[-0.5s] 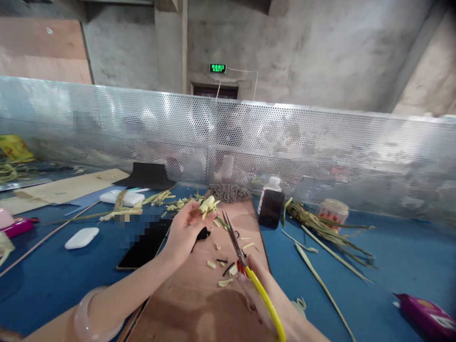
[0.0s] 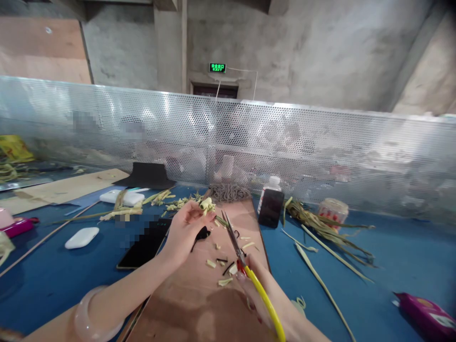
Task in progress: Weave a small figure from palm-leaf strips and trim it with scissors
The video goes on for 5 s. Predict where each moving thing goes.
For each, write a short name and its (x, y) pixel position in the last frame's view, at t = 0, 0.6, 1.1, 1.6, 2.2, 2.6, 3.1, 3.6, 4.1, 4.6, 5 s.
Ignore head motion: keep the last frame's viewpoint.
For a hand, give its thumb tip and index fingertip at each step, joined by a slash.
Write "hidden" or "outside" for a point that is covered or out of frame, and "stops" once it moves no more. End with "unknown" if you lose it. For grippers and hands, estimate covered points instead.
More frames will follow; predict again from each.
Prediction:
scissors with yellow and red handles: hidden (245, 266) (250, 261) (251, 261) (250, 260) (250, 260) (251, 257) (261, 244) (255, 251) (250, 255) (250, 249)
left hand: (212, 214)/(202, 217) (213, 211)/(214, 210) (213, 211)/(215, 210) (213, 211)/(213, 211) (214, 213)/(215, 210) (214, 213)/(213, 211) (213, 213)/(211, 212) (213, 213)/(208, 213) (210, 211)/(211, 205) (208, 209)/(204, 206) (210, 211)/(209, 211)

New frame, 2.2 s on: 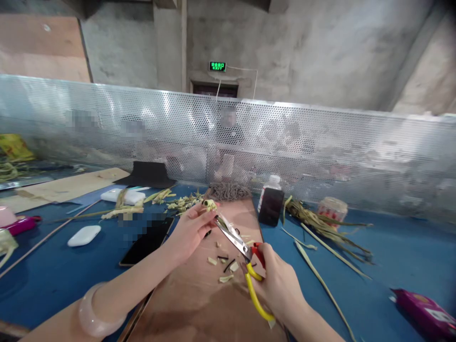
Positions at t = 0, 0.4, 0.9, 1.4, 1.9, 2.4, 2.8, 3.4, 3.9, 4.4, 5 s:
woven palm-leaf figure: (209, 205) (209, 205) (208, 205) (208, 205) (209, 202) (203, 200) (203, 204) (219, 225) (232, 235) (217, 214) (213, 209)
scissors with yellow and red handles: (251, 257) (251, 257) (251, 254) (261, 242) (255, 248) (250, 252) (251, 247) (258, 245) (254, 250) (252, 253) (249, 261)
left hand: (215, 211)/(216, 208) (215, 211)/(214, 209) (215, 211)/(213, 210) (214, 211)/(210, 211) (212, 209)/(212, 203) (210, 207)/(205, 204) (211, 210)/(210, 209) (227, 231)/(228, 233) (236, 242)/(239, 245) (219, 219)/(219, 218) (215, 214)/(214, 216)
right hand: (249, 265)/(255, 257) (249, 265)/(256, 259) (252, 265)/(256, 257) (257, 248)/(264, 244) (248, 252)/(255, 254) (244, 257)/(252, 257) (243, 252)/(249, 256) (241, 252)/(251, 257) (232, 256)/(243, 251) (243, 255)/(249, 264) (238, 264)/(248, 281)

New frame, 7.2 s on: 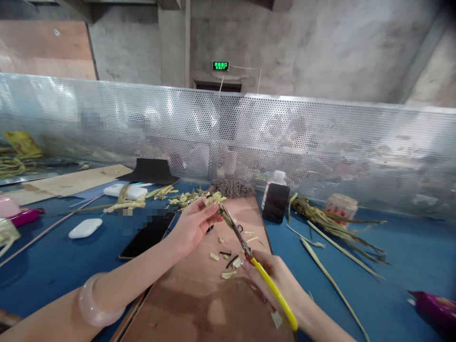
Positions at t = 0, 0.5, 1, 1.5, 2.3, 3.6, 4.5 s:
scissors with yellow and red handles: (252, 257) (251, 258) (251, 258) (251, 258) (254, 251) (253, 259) (260, 254)
right hand: (240, 261)/(252, 278) (241, 262)/(249, 277) (241, 260)/(252, 277) (241, 259)/(254, 277) (246, 260)/(248, 268) (244, 268)/(254, 265) (251, 255)/(255, 256)

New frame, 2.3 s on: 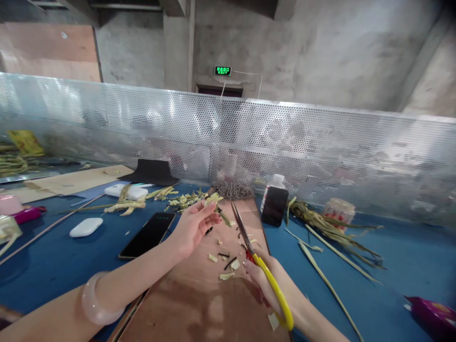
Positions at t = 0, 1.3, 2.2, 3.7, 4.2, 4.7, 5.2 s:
woven palm-leaf figure: (215, 201) (215, 201) (215, 206) (228, 223) stops
scissors with yellow and red handles: (252, 253) (251, 260) (258, 255) (264, 253) (265, 244) stops
left hand: (217, 205)/(212, 210) (214, 205)/(211, 208) (220, 209)/(215, 216) (233, 228)/(230, 232) (228, 224)/(224, 224) (230, 226)/(225, 229) (227, 223)/(224, 230)
right hand: (244, 261)/(246, 269) (243, 269)/(252, 267) (249, 257)/(253, 258) (251, 254)/(255, 261) (252, 237)/(252, 254) (247, 246)/(252, 267) (247, 248)/(248, 269)

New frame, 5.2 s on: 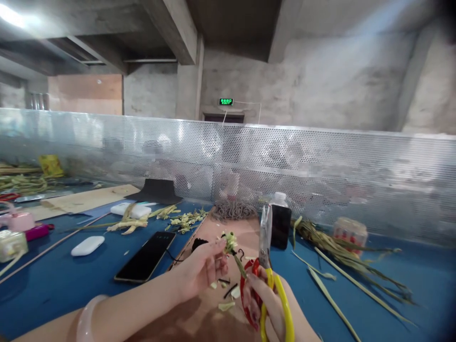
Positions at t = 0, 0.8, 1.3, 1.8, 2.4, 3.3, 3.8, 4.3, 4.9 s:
woven palm-leaf figure: (230, 243) (228, 252) (225, 254) (218, 239) (212, 224) stops
scissors with yellow and red handles: (265, 268) (255, 275) (250, 301) (264, 289) (263, 275) (259, 275) stops
left hand: (227, 242)/(224, 250) (238, 267)/(242, 257) (240, 269)/(242, 243) unknown
right hand: (247, 270)/(249, 297) (255, 287)/(252, 276) (272, 301)/(260, 299) (260, 290)/(264, 289) (257, 282)/(263, 286) (257, 286)/(270, 290) (263, 288)/(271, 290) stops

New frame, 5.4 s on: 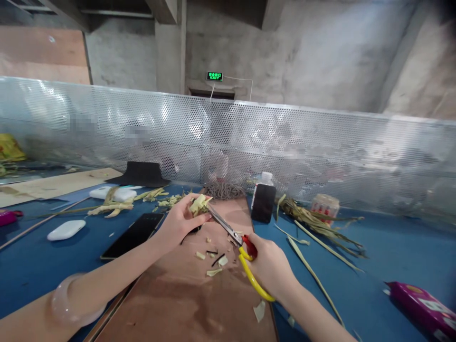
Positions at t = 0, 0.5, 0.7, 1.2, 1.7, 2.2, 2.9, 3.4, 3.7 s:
scissors with yellow and red handles: (241, 244) (249, 240) (250, 238) (242, 247) stops
right hand: (244, 253)/(250, 256) (243, 245)/(250, 250) (240, 242)/(244, 250) (236, 257)/(242, 264) (235, 258)/(240, 266) (236, 260)/(242, 267) stops

